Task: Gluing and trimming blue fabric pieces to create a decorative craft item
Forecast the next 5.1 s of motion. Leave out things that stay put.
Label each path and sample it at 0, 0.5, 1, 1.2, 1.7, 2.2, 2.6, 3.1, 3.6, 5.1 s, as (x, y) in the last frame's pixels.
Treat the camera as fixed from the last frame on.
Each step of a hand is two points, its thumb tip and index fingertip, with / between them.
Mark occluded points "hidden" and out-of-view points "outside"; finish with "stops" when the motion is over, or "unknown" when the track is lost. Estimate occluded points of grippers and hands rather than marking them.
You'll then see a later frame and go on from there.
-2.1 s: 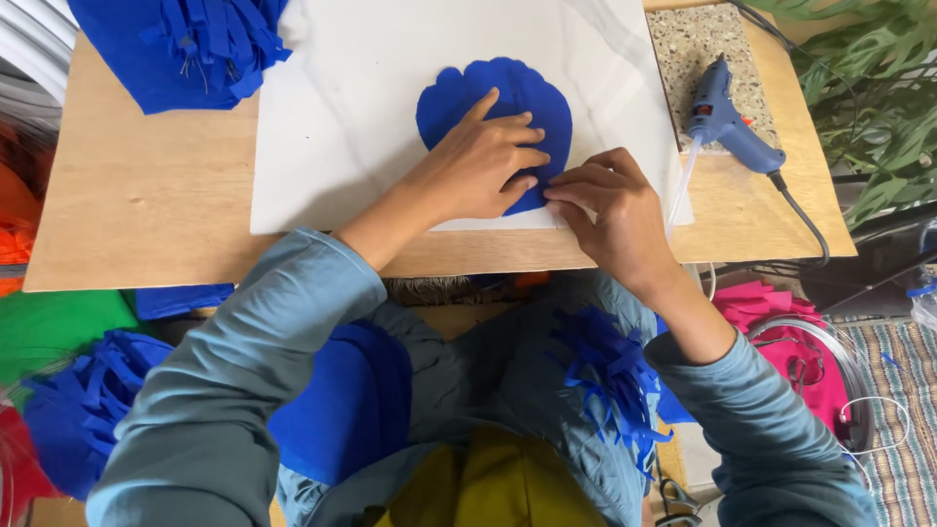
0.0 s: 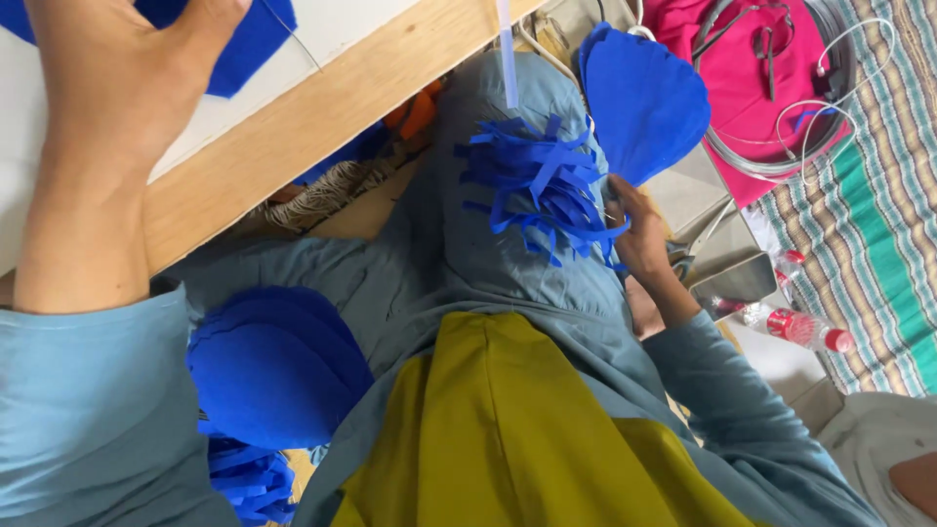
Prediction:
black-handled scissors: (688, 255) (688, 255) (688, 255) (688, 255) (688, 255) (688, 255) (721, 258) (899, 249) hidden hidden
stack of blue fabric petals: (644, 102) (644, 102) (644, 102) (671, 117) (667, 113) (655, 149) stops
right hand: (612, 210)/(616, 179) (593, 202)/(617, 146) (611, 140)/(634, 97) (596, 155)/(611, 117) (647, 161)/(656, 158) (713, 178)/(709, 180) (661, 261)/(688, 282) (802, 251)/(844, 234) (511, 134)/outside (408, 103)/outside

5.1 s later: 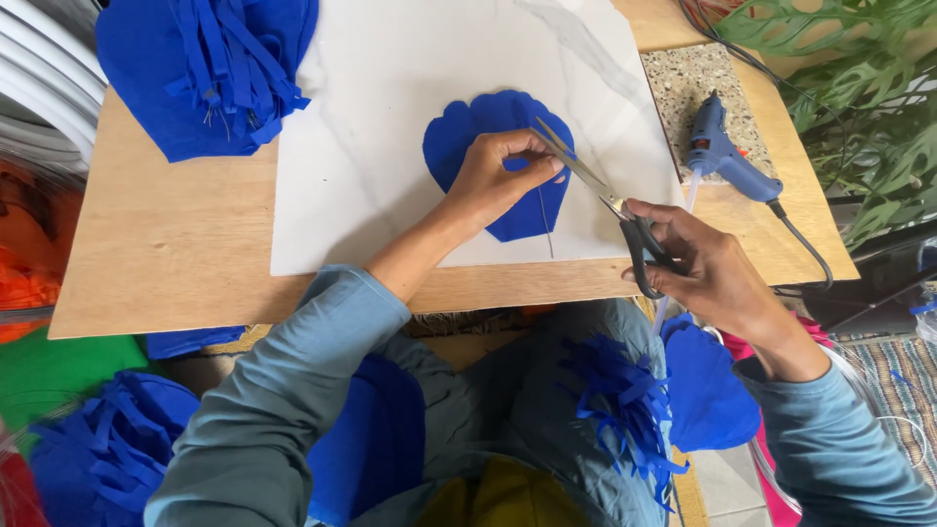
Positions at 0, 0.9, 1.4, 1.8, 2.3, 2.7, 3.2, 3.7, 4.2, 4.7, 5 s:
black-handled scissors: (618, 208) (834, 496) (787, 503) (718, 469) stops
blue hot glue gun: (714, 146) (714, 146) (714, 146) (714, 146) (714, 146) (714, 146) (714, 146) (714, 146) (714, 146) (724, 141) (756, 141)
narrow blue fabric strip: (548, 158) (563, 188) (556, 197) (556, 197) (568, 200) (554, 203) (550, 208) (554, 206) (566, 194) (527, 144) (530, 150)
left hand: (562, 169)/(559, 170) (564, 193)/(566, 194) (505, 180)/(538, 151) (515, 181)/(542, 164) (524, 193)/(543, 162) (525, 190)/(540, 164) (523, 185)/(537, 162) (525, 192)/(544, 176) (559, 193)/(550, 183) (536, 138)/(536, 161) (540, 143)/(544, 158)
right hand: (644, 282)/(625, 207) (781, 478)/(826, 486) (731, 488)/(749, 504) (777, 459)/(802, 463) (583, 230)/(574, 196) (573, 221)/(563, 212) (584, 234)/(562, 222) (584, 233)/(565, 224) (584, 200)/(577, 182) (737, 188)/(753, 142) (756, 180)/(775, 135)

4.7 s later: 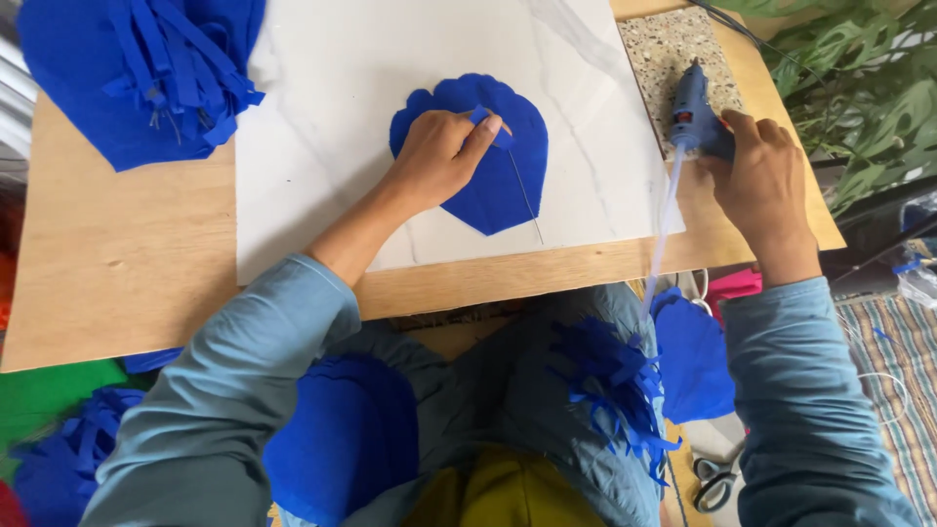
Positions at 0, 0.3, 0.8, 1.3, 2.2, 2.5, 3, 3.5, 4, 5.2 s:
blue hot glue gun: (697, 114) (730, 114) (758, 121) (610, 205) (591, 198) (657, 178) (590, 143) (581, 131) stops
narrow blue fabric strip: (489, 124) (492, 131) (499, 140) (483, 121) (481, 114) stops
left hand: (496, 119)/(499, 144) (501, 125)/(506, 141) (503, 135)/(506, 149) (487, 115)/(494, 138) (481, 111)/(479, 146) (482, 114)/(492, 139) (463, 103)/(481, 113) (450, 94)/(474, 105) (454, 97)/(472, 102) (461, 101)/(478, 110)
right hand: (710, 164)/(727, 114) (730, 155)/(750, 107) (733, 151)/(719, 129) (575, 264)/(571, 231) (558, 260)/(550, 226) (626, 213)/(619, 201) (577, 169)/(589, 200) (561, 155)/(595, 178) (562, 150)/(595, 170) (561, 152)/(602, 173)

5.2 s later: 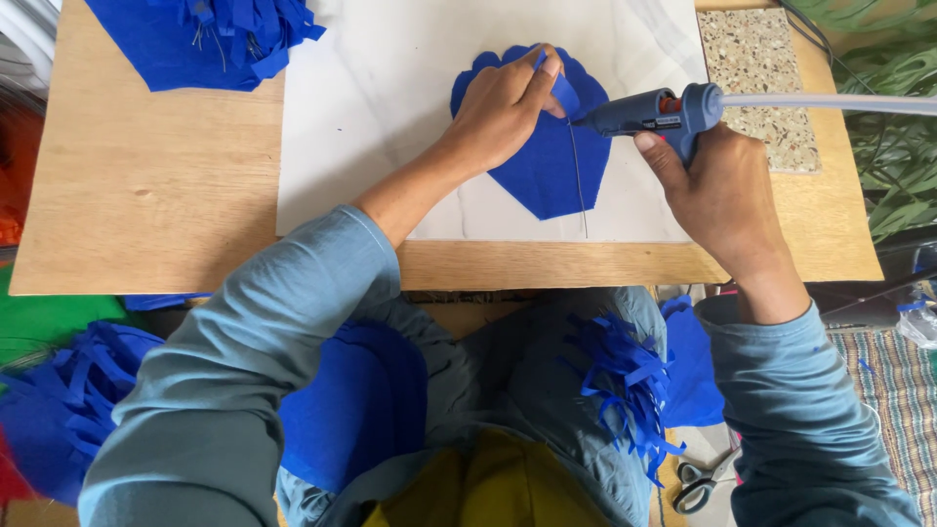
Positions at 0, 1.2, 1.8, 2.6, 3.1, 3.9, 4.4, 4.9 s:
blue hot glue gun: (662, 114) (706, 137) (728, 149) (783, 167) (797, 176) (748, 192) (666, 162) (653, 153)
narrow blue fabric strip: (559, 85) (562, 105) (572, 124) (570, 116) (585, 107) (584, 112) (579, 118) (576, 117)
left hand: (555, 66)/(562, 80) (562, 100)/(566, 100) (573, 144)/(573, 122) (567, 117)/(567, 122) (564, 128)/(565, 136) (559, 132)/(558, 141) (556, 133)/(551, 141) (551, 129)/(552, 137)
right hand: (645, 137)/(682, 165) (692, 153)/(682, 170) (711, 168)/(698, 187) (766, 182)/(748, 193) (779, 190)/(761, 199) (730, 210)/(718, 229) (649, 186)/(666, 200) (638, 174)/(668, 183)

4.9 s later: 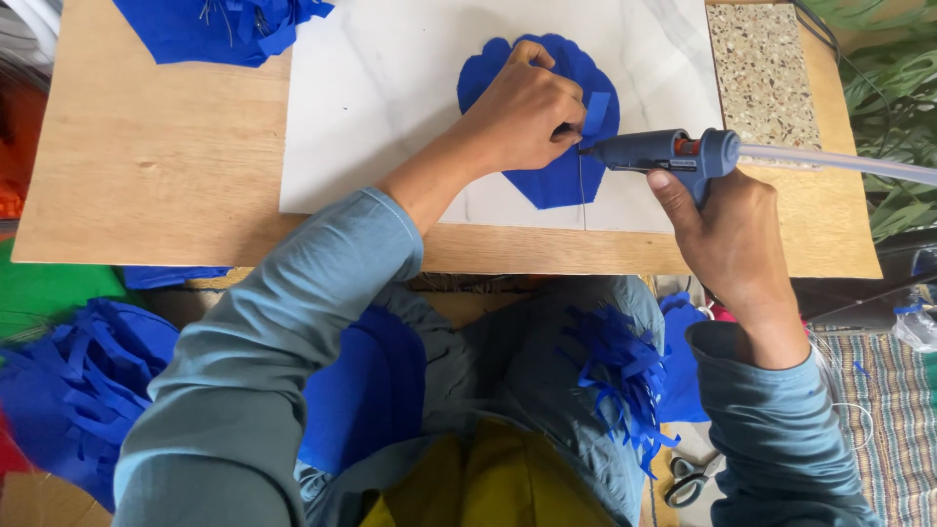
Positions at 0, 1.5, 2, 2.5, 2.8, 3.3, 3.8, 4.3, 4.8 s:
blue hot glue gun: (674, 154) (669, 145) (665, 146) (670, 146) (673, 145) (666, 141) (662, 141) (660, 142) (694, 160)
right hand: (657, 174)/(686, 185) (655, 165)/(682, 147) (654, 167)/(679, 148) (658, 166)/(684, 151) (661, 168)/(686, 157) (656, 165)/(680, 168) (652, 165)/(676, 152) (651, 165)/(676, 148) (678, 180)/(680, 193)

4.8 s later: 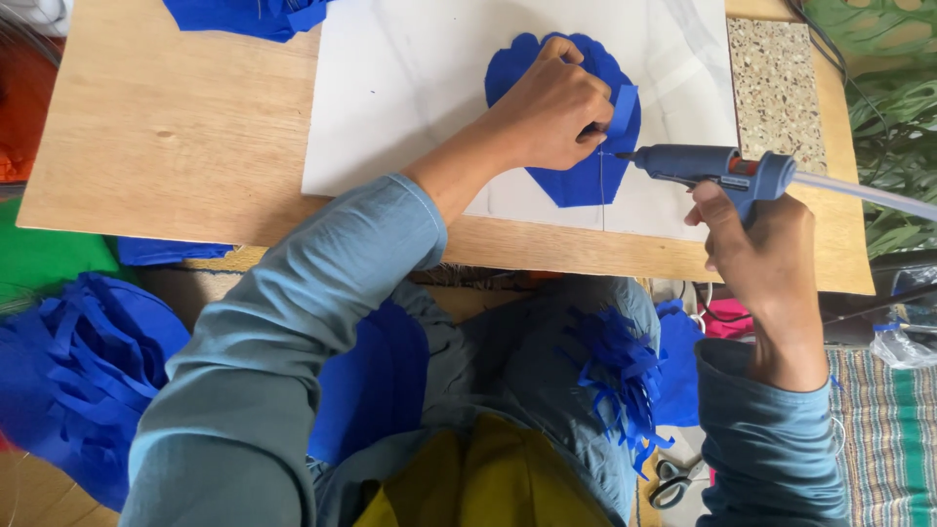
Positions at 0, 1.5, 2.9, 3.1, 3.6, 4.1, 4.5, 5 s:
blue hot glue gun: (726, 171) (919, 191) (801, 164) stops
narrow blue fabric strip: (624, 110) (631, 103) (639, 133) (636, 143) (618, 165) stops
left hand: (595, 124)/(592, 133) (612, 124)/(598, 138) (609, 163)/(607, 137) (614, 187)/(604, 133) (611, 186)/(605, 129) (614, 187)/(610, 131) (605, 195)/(626, 95) (605, 186)/(619, 99)
right hand: (707, 190)/(705, 203) (858, 221)/(916, 200) (641, 139)/(648, 133) (641, 153)/(644, 146) (625, 179)/(620, 160) (625, 185)/(616, 163) stops

